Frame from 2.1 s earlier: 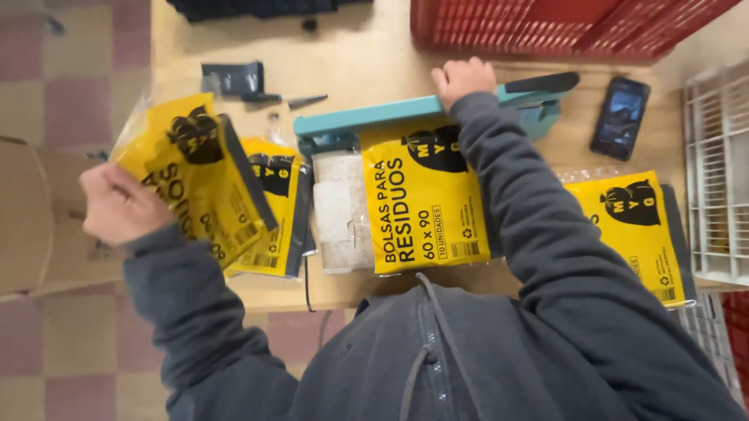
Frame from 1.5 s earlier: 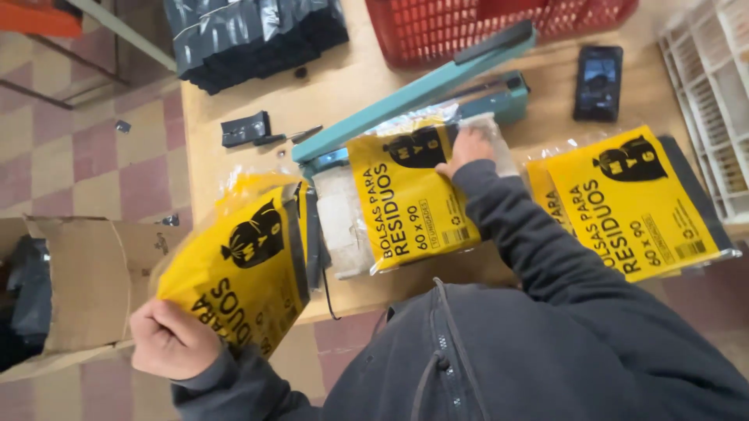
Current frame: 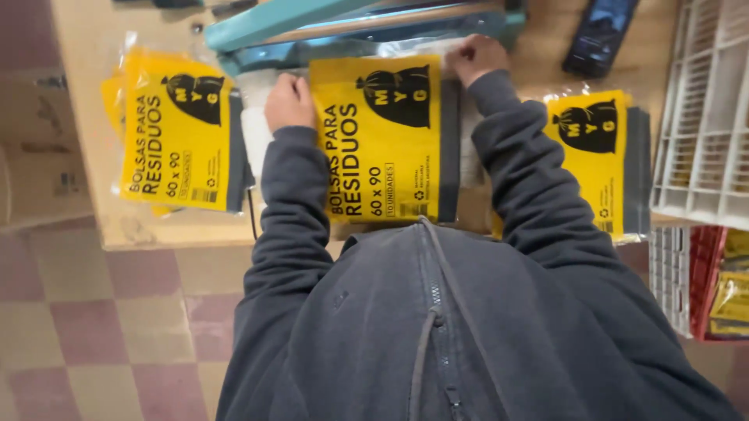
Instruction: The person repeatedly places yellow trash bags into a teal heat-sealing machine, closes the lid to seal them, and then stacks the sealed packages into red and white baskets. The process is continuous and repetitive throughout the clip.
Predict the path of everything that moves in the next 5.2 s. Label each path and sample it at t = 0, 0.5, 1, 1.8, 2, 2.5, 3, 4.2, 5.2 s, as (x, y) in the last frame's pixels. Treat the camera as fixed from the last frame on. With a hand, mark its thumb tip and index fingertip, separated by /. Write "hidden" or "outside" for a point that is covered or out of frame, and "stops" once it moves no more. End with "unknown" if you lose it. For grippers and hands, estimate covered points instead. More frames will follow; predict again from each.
teal heat sealer: (363, 23) (363, 23) (370, 25) (379, 27) (379, 28) (367, 29) outside outside hidden
yellow trash bag package: (384, 138) (380, 114) (376, 111) (368, 126) (368, 126) (368, 126) (370, 113) (560, 155) (560, 155)
yellow trash bag package: (181, 134) (181, 134) (181, 134) (201, 145) (191, 143) (182, 141) (71, 144) (383, 122) (384, 115)
left hand: (299, 81)/(299, 90) (296, 62)/(295, 68) (295, 58)/(293, 66) (137, 101)/(127, 111) (129, 102)/(126, 108) (107, 104)/(111, 111) outside/(2, 165) (295, 78)/(296, 85) (296, 61)/(294, 75)
right hand: (451, 53)/(456, 55) (451, 14)/(457, 20) unknown

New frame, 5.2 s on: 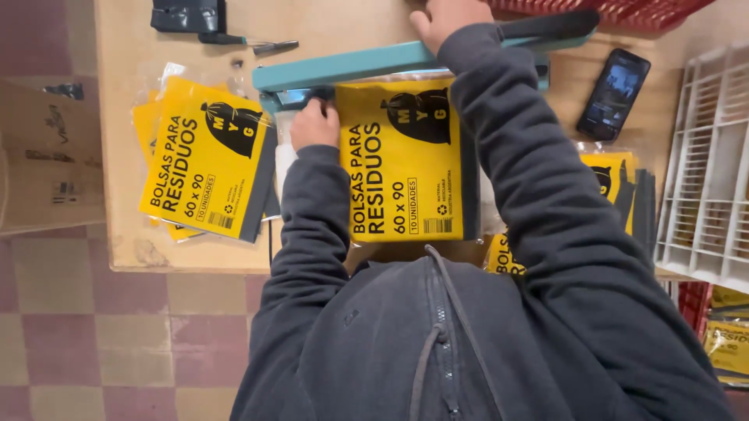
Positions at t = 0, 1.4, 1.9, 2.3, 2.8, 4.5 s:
teal heat sealer: hidden (390, 96) (437, 76) (437, 76) (437, 76) hidden
yellow trash bag package: (406, 161) (390, 189) (402, 175) (403, 163) (545, 225) (607, 232)
yellow trash bag package: (211, 161) (207, 168) (211, 165) (174, 172) (378, 224) (408, 170)
left hand: (328, 106)/(323, 117) (151, 150)/(144, 160) (149, 132)/(149, 141) (87, 158)/(95, 167) (221, 201)/(227, 208) (335, 120)/(330, 121)

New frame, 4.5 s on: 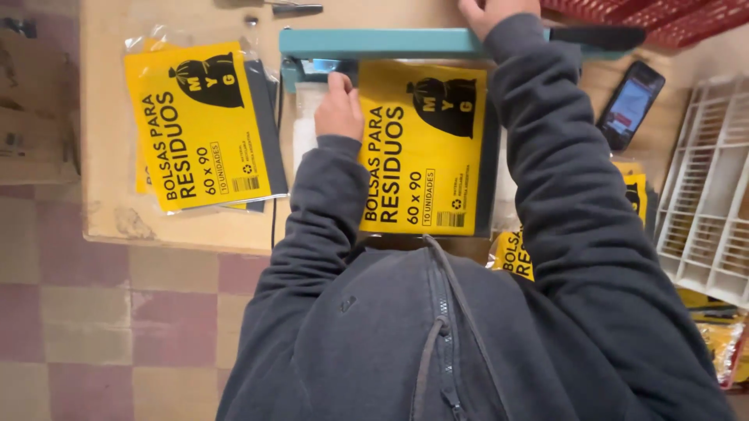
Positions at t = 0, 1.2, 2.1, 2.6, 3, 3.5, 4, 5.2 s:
teal heat sealer: hidden (454, 71) (472, 39) (472, 39) (472, 39) (472, 39) (472, 39) (444, 57)
yellow trash bag package: (424, 150) (419, 170) (423, 145) (457, 163) (568, 202) (602, 184) stops
yellow trash bag package: (201, 126) (204, 141) (167, 163) (302, 183) (436, 158) (420, 155) (420, 146) (425, 154)
yellow trash bag package: hidden hidden (263, 134) (263, 134) (263, 134) (263, 134) (263, 134) (212, 113)
left hand: (353, 89)/(348, 90) (148, 109)/(147, 125) (70, 190)/(73, 221) (253, 215)/(240, 203) (360, 113)/(365, 116) (354, 87)/(351, 90) (343, 80)/(340, 83) (169, 101)/(140, 110)

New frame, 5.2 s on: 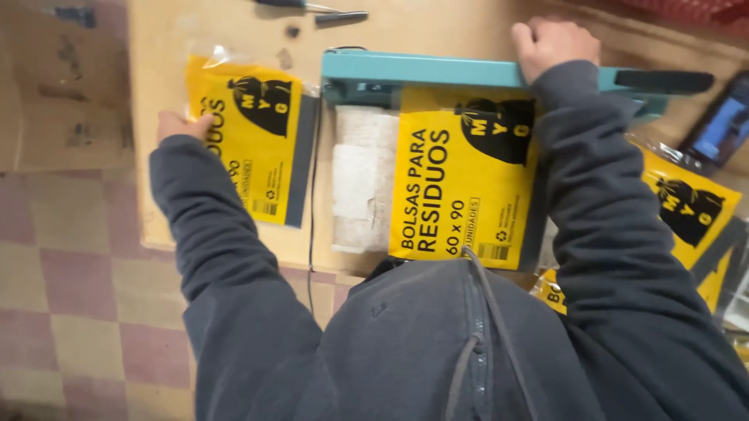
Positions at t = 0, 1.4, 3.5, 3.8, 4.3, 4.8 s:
teal heat sealer: (497, 75) (515, 45) hidden (476, 67) stops
yellow trash bag package: (468, 178) (448, 163) hidden hidden hidden hidden
yellow trash bag package: (252, 143) (256, 350) (461, 219) (437, 218) (429, 161) (427, 171)
left hand: (212, 115)/(186, 123) (142, 248)/(124, 261) (380, 95)/(374, 102) (388, 105)/(381, 119) (399, 117)/(387, 131) (415, 123)/(389, 129)
right hand: (521, 26)/(532, 46) (511, 155)/(528, 150) unknown

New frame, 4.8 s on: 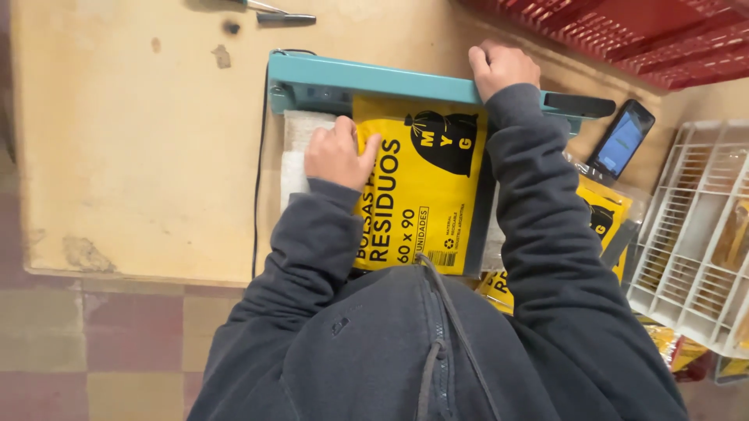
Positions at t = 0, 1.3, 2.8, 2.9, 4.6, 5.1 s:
teal heat sealer: (431, 88) (461, 76) stops
yellow trash bag package: (419, 187) (444, 200) hidden hidden hidden hidden
stack of yellow trash bag packages: hidden hidden (462, 205) (462, 205) (504, 331) (546, 324)
left hand: (377, 136)/(350, 140) (407, 205)/(404, 169) (517, 256)/(476, 226) (516, 259)/(479, 226) outside (599, 366)/(593, 348)
right hand: (477, 49)/(483, 68) (484, 220)/(494, 222) (555, 275)/(555, 269) (549, 281)/(546, 272) (530, 391)/(526, 377) (590, 410)/(591, 408)

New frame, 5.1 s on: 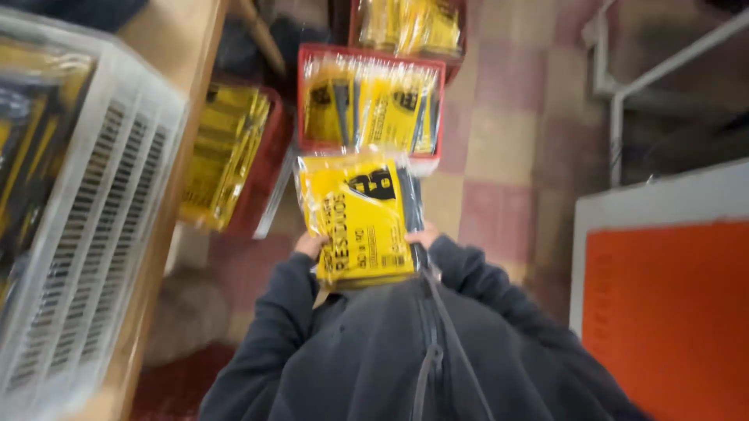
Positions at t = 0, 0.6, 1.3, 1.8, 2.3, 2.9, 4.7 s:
stack of yellow trash bag packages: (360, 220) (426, 108) (413, 1) (403, 15) (403, 15) (403, 15) hidden
left hand: (333, 236)/(324, 231) (407, 92)/(400, 83) outside (428, 114)/(417, 117) (406, 137)/(403, 137) (308, 288)/(297, 288) outside
right hand: (395, 240)/(401, 229) (463, 104)/(469, 97) outside (542, 89)/(530, 84) (434, 53)/(429, 49) (254, 87)/(240, 79) (74, 130)/(92, 132)

